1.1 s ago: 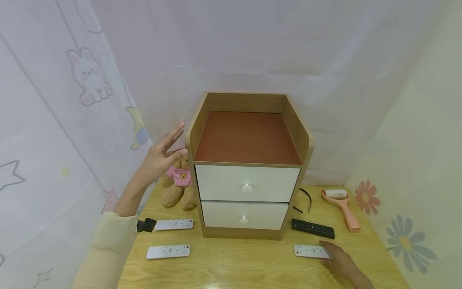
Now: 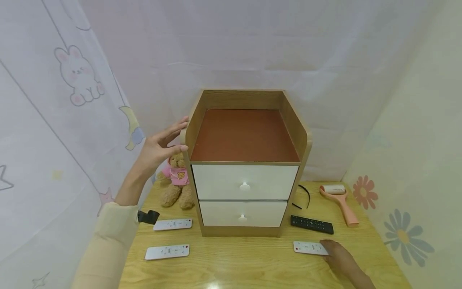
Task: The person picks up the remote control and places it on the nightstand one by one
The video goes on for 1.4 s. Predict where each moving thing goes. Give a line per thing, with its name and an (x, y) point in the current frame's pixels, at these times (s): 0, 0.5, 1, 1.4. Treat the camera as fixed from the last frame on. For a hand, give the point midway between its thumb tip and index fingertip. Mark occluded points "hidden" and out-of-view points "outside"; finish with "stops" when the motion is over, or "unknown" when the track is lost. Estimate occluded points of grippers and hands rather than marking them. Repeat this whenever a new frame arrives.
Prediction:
white remote control: (314, 248) (313, 248) (316, 232) (323, 208)
right hand: (316, 251) (316, 251) (321, 236) (330, 216)

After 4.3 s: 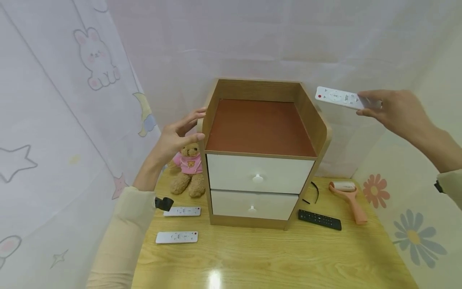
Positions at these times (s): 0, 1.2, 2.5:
white remote control: (346, 99) (301, 90) (272, 101)
right hand: (354, 105) (310, 92) (279, 103)

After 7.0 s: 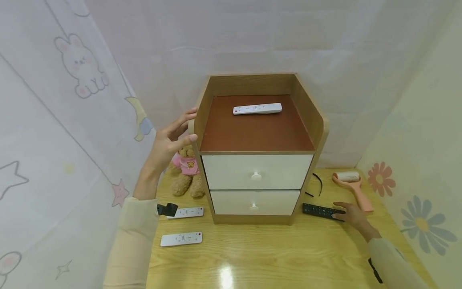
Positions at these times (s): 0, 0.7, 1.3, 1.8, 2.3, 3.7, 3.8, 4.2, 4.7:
black remote control: (323, 212) (322, 211) (326, 213) (339, 199) (349, 178) (363, 134) (363, 131) (365, 120) (360, 107)
right hand: (328, 209) (327, 217) (331, 219) (344, 207) (354, 188) (369, 144) (369, 140) (371, 129) (368, 116)

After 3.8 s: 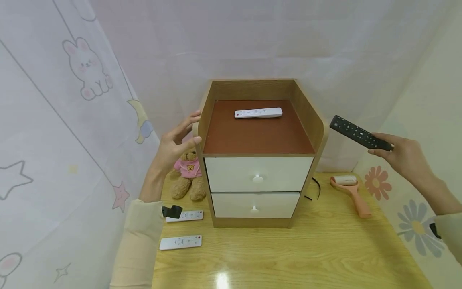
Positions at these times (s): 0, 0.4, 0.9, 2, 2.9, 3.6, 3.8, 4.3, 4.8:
black remote control: (361, 135) (363, 124) (358, 111) (323, 95) (292, 96) (272, 106) (268, 109) (261, 116) (261, 118)
right hand: (366, 144) (368, 133) (366, 120) (330, 100) (301, 100) (282, 106) (278, 108) (270, 114) (270, 118)

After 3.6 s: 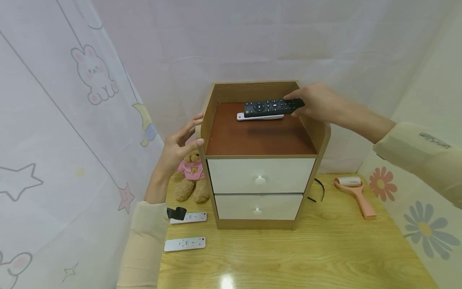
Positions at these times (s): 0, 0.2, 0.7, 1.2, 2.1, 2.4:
black remote control: (274, 108) (270, 110) (263, 117) (262, 120) (263, 123) (264, 123)
right hand: (283, 107) (279, 109) (272, 115) (271, 119) (270, 123) (270, 123)

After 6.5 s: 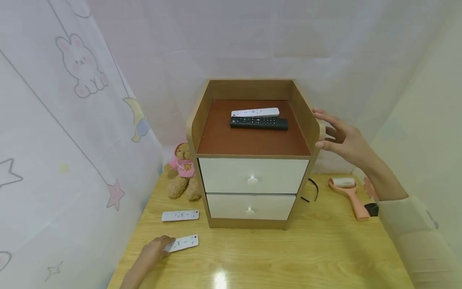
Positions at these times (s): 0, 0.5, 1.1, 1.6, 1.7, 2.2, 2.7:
white remote control: (179, 244) (181, 238) (187, 226) (195, 219) (197, 217) (203, 200) (214, 182)
left hand: (166, 248) (167, 242) (170, 230) (178, 222) (178, 220) (182, 203) (190, 185)

